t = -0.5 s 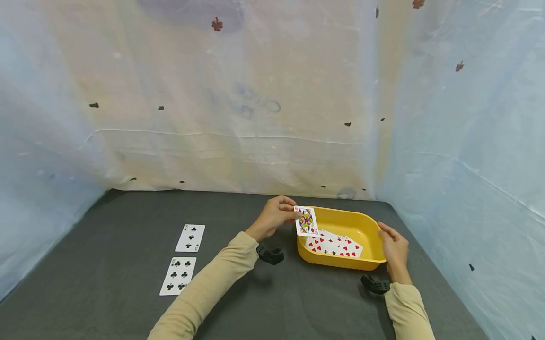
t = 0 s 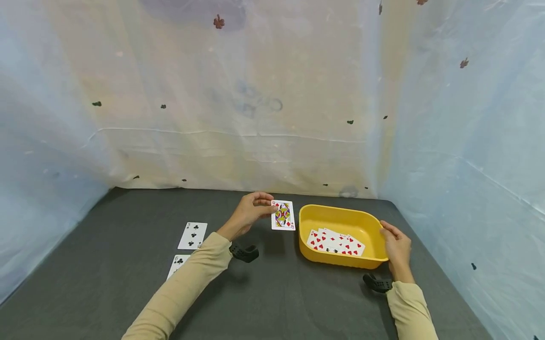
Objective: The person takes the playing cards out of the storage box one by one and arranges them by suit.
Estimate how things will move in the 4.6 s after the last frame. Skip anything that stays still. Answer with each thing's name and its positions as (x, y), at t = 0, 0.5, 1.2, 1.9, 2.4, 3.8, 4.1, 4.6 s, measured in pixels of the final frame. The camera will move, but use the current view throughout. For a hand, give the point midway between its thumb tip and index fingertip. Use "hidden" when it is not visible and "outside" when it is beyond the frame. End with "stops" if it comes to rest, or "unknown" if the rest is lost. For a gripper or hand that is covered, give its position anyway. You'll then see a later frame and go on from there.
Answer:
queen of diamonds card: (283, 215) (261, 219) (234, 224) (223, 234) stops
left hand: (272, 204) (252, 207) (224, 214) (214, 225) (215, 226) (250, 207) (268, 205) (299, 208)

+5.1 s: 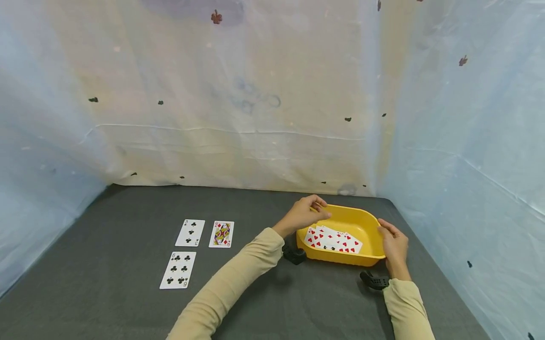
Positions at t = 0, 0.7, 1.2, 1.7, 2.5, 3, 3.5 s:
left hand: (326, 212) (344, 228) (350, 236) (349, 238) (345, 241) (348, 238) (348, 235)

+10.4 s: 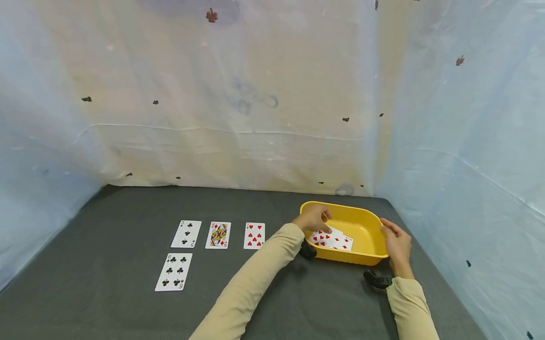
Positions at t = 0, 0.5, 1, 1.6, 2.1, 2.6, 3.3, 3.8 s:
eight of hearts card: (321, 239) (321, 239) (325, 240) (329, 238) (333, 237) (336, 234) (338, 223) (329, 221)
left hand: (328, 227) (325, 232) (321, 238) (326, 236) (329, 235) (331, 227) (331, 212) (321, 210)

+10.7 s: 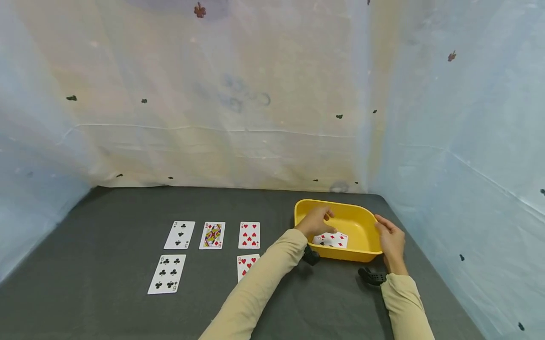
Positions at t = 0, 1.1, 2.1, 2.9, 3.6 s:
five of diamonds card: (336, 240) (334, 239) (333, 229) (334, 222) (330, 214)
left hand: (333, 226) (324, 234) (325, 225) (326, 216) (323, 208)

